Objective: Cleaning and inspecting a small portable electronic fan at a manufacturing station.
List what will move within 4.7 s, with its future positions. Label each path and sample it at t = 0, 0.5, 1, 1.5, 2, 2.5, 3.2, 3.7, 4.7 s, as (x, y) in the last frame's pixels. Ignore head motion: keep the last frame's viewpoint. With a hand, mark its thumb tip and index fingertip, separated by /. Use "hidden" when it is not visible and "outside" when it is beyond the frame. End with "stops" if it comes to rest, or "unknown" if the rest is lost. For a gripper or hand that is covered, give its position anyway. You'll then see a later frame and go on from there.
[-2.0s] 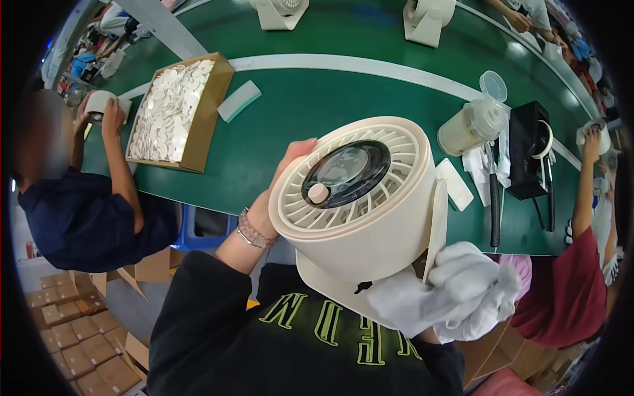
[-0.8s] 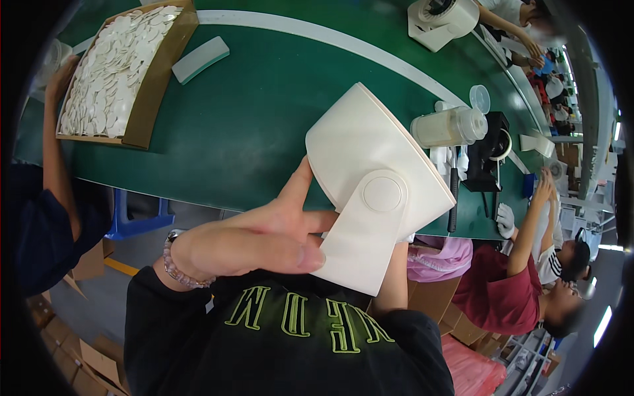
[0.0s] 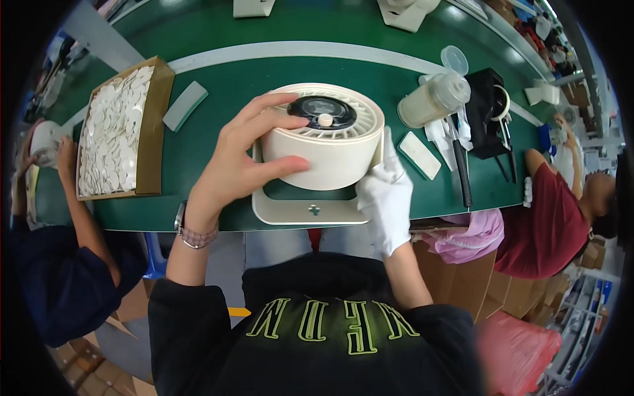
cream portable fan: (320, 144) (323, 135) (325, 135) (326, 136) (331, 137) (337, 136) (333, 142) (322, 138) (304, 153)
hammer with cloth-wrapped head: (458, 153) (458, 153) (456, 120) (430, 208) (415, 218) (419, 226) (451, 196) (499, 151) (461, 157)
left hand: (299, 170)/(302, 112) (280, 190)/(305, 152) (323, 185)/(339, 105) (313, 182)/(340, 96) (307, 172)/(334, 72) (295, 166)/(340, 88) (289, 176)/(338, 87) (291, 149)/(271, 75) (206, 132)/(241, 110)
right hand: (360, 182)/(377, 139) (484, 152)/(488, 135) (456, 139)/(460, 121) (437, 250)/(446, 210) (416, 268)/(421, 222) (415, 268)/(417, 225) (458, 239)/(462, 193) (487, 176)/(498, 157) (331, 238)/(404, 136)

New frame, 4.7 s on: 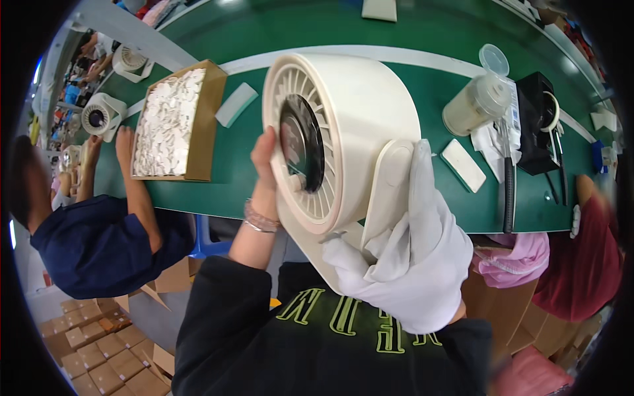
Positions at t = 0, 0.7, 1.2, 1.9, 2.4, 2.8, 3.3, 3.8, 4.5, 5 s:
cream portable fan: (339, 153) (344, 162) (331, 168) (374, 144) (376, 147) (401, 122) (363, 174) (379, 124) (328, 159) (368, 158)
white wiping cloth: (386, 255) (401, 234) (410, 249) (499, 162) (330, 241) (335, 194) (335, 201) (334, 208) (432, 193) (440, 216)
left hand: (254, 128)/(289, 110) (288, 114)/(327, 109) (250, 118)/(308, 102) (332, 194)/(338, 106) (347, 195)/(346, 114) (354, 185)/(346, 143) (382, 180)/(373, 178) (338, 87)/(392, 115) (261, 142)/(297, 110) (269, 170)/(273, 165)
right hand: (349, 235)/(425, 139) (363, 232)/(425, 146) (374, 250)/(408, 146) (458, 132)/(461, 109) (322, 282)/(314, 250) (341, 193)/(323, 152) (356, 116)/(326, 84) (340, 190)/(318, 156) (425, 148)/(453, 83) (498, 118)/(448, 91)

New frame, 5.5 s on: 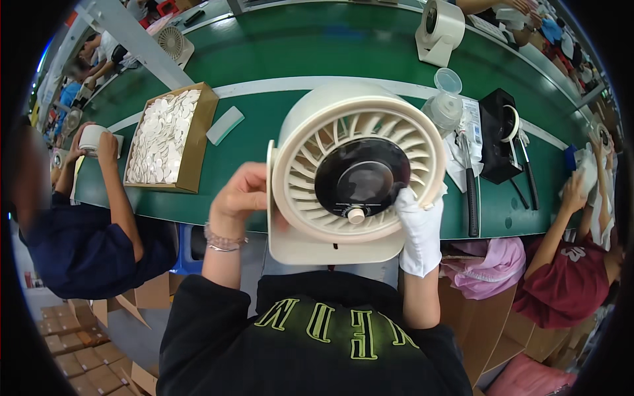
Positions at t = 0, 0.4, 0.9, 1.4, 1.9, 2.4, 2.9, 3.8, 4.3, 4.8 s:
cream portable fan: (357, 173) (334, 189) (333, 86) (358, 3) (359, 11) stops
cream portable fan: (174, 46) (174, 46) (174, 46) (174, 46) (174, 46) (186, 36) (220, 3) (339, 167) (342, 175) (352, 153)
white wiping cloth: (413, 219) (427, 222) (397, 154) hidden hidden hidden hidden (430, 241) hidden hidden
left hand: (267, 196)/(286, 164) (311, 208)/(302, 107) (309, 121)/(284, 66) (341, 19)/outside (331, 29)/outside (191, 32)/(154, 44) (230, 10)/(197, 10) (256, 150)/(250, 77) (272, 154)/(288, 97) (307, 93)/(330, 108)
right hand: (383, 190)/(408, 146) (391, 203)/(430, 153) (396, 140)/(401, 103) (333, 212)/(324, 187) (335, 212)/(326, 192) (333, 217)/(321, 200) (338, 193)/(330, 181) (411, 210)/(422, 190) (393, 211)/(407, 189) (384, 184)/(411, 161)

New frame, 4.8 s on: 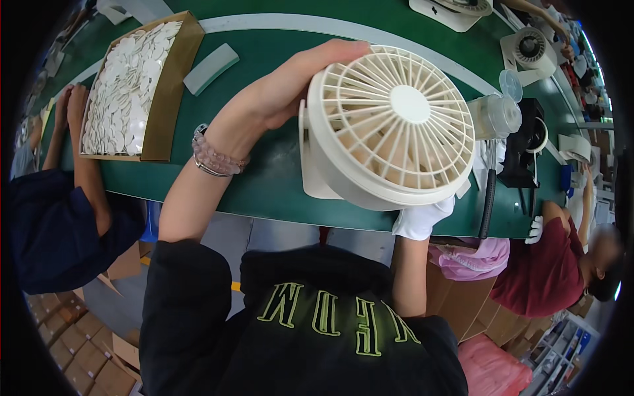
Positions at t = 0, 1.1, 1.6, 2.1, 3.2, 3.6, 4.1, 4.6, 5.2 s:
cream portable fan: (386, 129) (395, 188) (400, 195) (395, 191) (394, 183) (385, 192) (389, 203) (459, 191) (430, 186)
white wiping cloth: hidden (515, 235) (452, 218) (494, 197) (468, 264) (479, 188) (488, 231) (316, 190) (450, 186)
left hand: (362, 42)/(376, 68) (350, 128)/(375, 94) (351, 233)/(393, 109) (341, 227)/(386, 105) (340, 225)/(386, 97) (351, 223)/(402, 112) (345, 226)/(409, 126) (329, 185)/(392, 108) (329, 144)/(359, 96)
right hand: (411, 170)/(447, 151) (577, 289)/(570, 187) (433, 211)/(448, 172) (502, 209)/(516, 163) (440, 277)/(437, 251) (453, 183)/(469, 153) (451, 227)/(468, 210) (341, 212)/(341, 171) (333, 181)/(337, 126)

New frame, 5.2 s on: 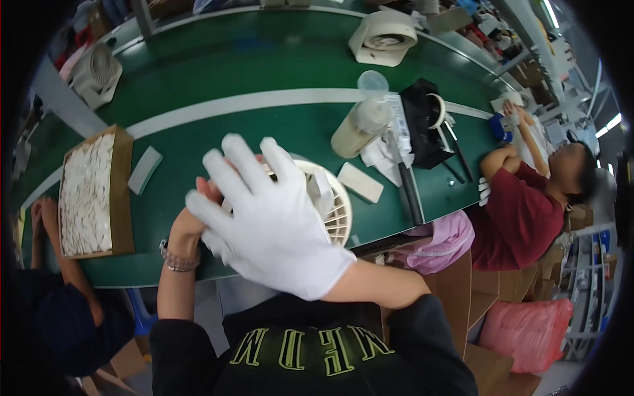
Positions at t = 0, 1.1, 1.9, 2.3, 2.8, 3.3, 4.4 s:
cream portable fan: (322, 203) (285, 223) (328, 204) (295, 221) stops
white wiping cloth: (319, 196) (351, 225) (214, 245) (388, 200) (376, 153) (385, 153) (372, 232)
left hand: (225, 203)/(248, 157) (222, 179)/(259, 166) (269, 244)/(271, 191) (270, 234)/(267, 201) (272, 241)/(264, 205) (271, 247)/(268, 208) (276, 239)/(268, 202)
right hand: (231, 227)/(215, 191) (335, 286)/(318, 261) (226, 233)/(241, 173) (396, 201)/(384, 183) (376, 123)/(375, 102) (390, 111)/(393, 94) (364, 243)/(369, 224)

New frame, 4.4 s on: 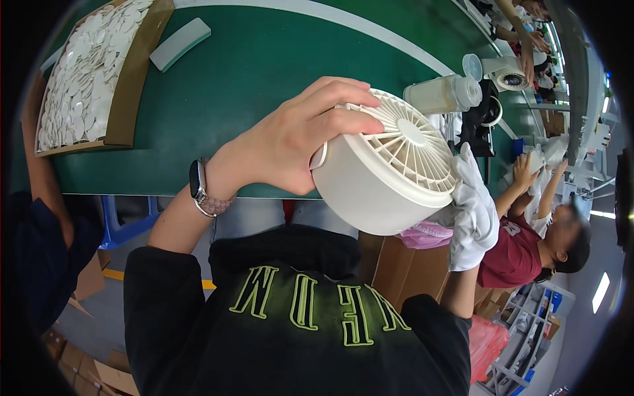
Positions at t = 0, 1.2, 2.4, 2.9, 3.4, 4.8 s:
cream portable fan: (386, 160) hidden (443, 150) (394, 154) (373, 150) (309, 110)
white wiping cloth: (456, 198) (332, 156) (372, 98) (487, 199) (388, 227) (430, 204)
left hand: (341, 171)/(384, 127) (307, 143)/(302, 85) (336, 142)/(332, 114) (328, 114)/(336, 121) (304, 111)/(324, 101) (253, 164)/(261, 108)
right hand: (447, 206)/(452, 189) (349, 148)/(379, 113) (349, 147)/(350, 106) (371, 201)/(379, 163) (347, 262)/(341, 246) (420, 275)/(457, 278)

